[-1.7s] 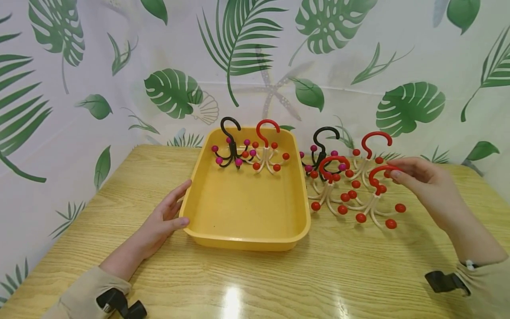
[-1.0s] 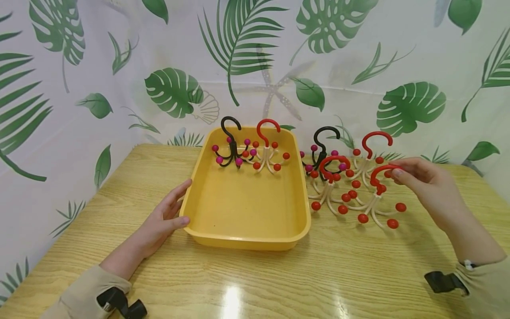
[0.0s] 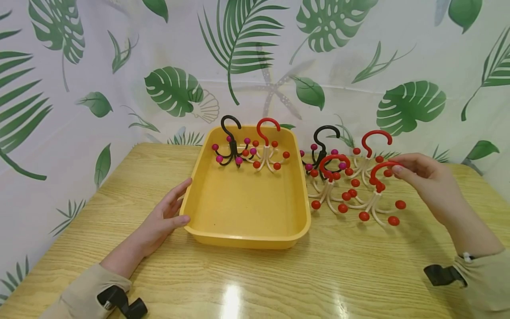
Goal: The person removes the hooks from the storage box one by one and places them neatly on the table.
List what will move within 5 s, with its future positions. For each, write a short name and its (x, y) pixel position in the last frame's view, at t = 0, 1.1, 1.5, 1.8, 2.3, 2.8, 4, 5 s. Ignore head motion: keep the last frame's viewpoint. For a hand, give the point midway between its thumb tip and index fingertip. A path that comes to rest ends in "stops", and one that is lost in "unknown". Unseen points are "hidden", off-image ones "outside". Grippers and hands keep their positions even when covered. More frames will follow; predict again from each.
right hand: (387, 165) (364, 132) (332, 119) (304, 111) (272, 110) (257, 113) (237, 132) (234, 124)

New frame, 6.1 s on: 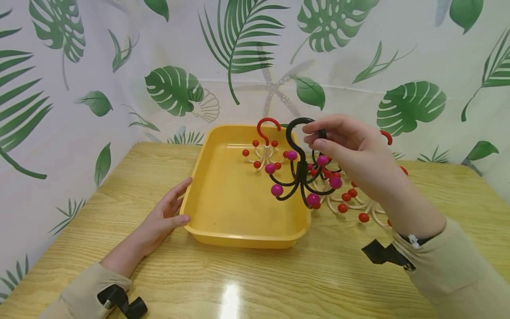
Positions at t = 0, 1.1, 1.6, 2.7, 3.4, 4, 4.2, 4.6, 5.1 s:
black multi-prong hook with pink balls: (301, 171) (346, 202) (340, 212) (334, 218) (334, 220) (330, 222) stops
right hand: (312, 139) (359, 172) (350, 181) (344, 187) (346, 189) (353, 168) (351, 155) (327, 132) (291, 106)

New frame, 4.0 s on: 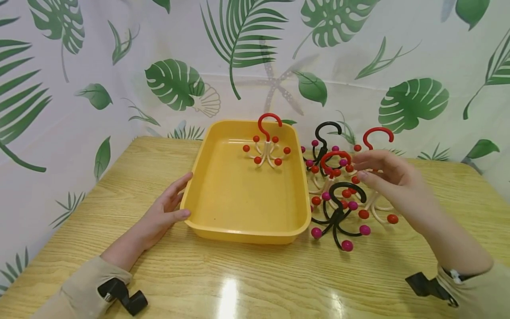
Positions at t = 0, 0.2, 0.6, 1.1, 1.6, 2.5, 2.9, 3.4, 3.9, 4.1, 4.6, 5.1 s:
red and cream multi-prong hook: (268, 147) (268, 147) (268, 147) (268, 147) (268, 147) (267, 146) (263, 149) (259, 144) (270, 147) (284, 152) (347, 188) (404, 221)
right hand: (355, 165) (353, 152) (329, 128) (293, 102) (273, 89) (272, 118) (272, 124) (266, 117) (279, 111) (295, 109) unknown

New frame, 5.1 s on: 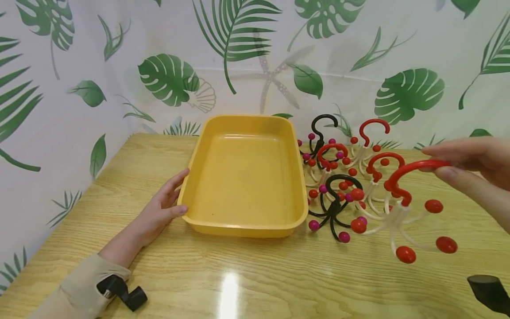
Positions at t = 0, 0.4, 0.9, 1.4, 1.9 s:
right hand: (428, 161) (428, 167) (419, 172) (412, 180) unknown

